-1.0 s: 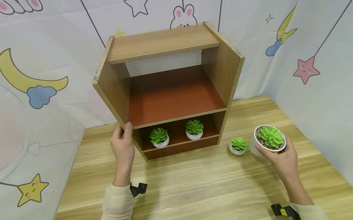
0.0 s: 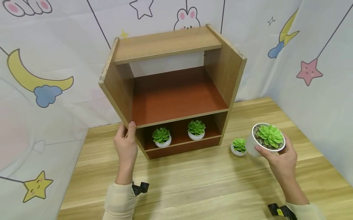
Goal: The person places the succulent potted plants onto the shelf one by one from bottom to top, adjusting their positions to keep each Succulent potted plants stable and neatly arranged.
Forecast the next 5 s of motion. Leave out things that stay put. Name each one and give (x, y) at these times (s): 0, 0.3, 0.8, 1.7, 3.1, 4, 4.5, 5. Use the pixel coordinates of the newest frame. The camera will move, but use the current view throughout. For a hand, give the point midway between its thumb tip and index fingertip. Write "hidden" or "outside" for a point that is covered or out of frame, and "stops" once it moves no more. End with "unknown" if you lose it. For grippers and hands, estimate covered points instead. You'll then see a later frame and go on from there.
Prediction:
succulent in tall white pot: (266, 139) (262, 139) (257, 138) (247, 136) (234, 135) (218, 133) (211, 133) (206, 133)
right hand: (259, 139) (256, 138) (251, 137) (243, 135) (229, 132) (212, 132) (206, 132) (202, 132)

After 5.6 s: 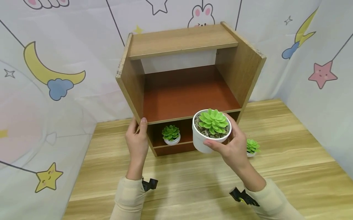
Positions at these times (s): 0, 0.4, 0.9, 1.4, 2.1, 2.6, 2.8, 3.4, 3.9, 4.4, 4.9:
succulent in tall white pot: (211, 130) (207, 128) (200, 122) (189, 116) (182, 107) (178, 101) (177, 99) (170, 97) (166, 95) stops
right hand: (206, 127) (202, 126) (195, 119) (183, 114) (177, 105) (172, 99) (171, 98) (165, 95) (161, 93) stops

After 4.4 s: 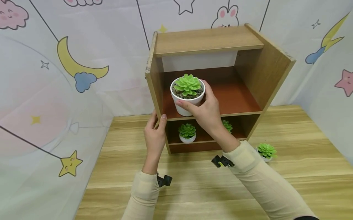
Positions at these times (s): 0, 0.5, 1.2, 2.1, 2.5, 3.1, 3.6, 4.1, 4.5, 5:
right hand: (183, 92) (183, 91) (182, 91) (183, 91) (184, 92) (190, 94) (195, 96) (202, 101) (210, 102) (216, 110)

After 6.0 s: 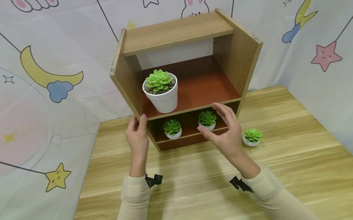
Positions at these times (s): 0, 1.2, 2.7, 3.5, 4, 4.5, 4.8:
right hand: (203, 115) (226, 120) (243, 126) (246, 130) (247, 130) (249, 132) (250, 133)

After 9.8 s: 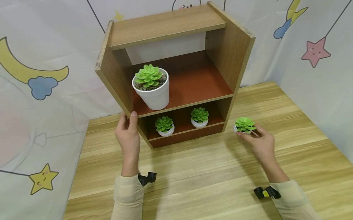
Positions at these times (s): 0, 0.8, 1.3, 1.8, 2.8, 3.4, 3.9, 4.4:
succulent in small white bowl: (244, 126) (243, 123) (238, 122) (237, 120) (229, 116) (222, 113) (221, 109) (220, 105)
right hand: (239, 127) (236, 124) (232, 122) (230, 121) (222, 117) (215, 116) (215, 111) (213, 107)

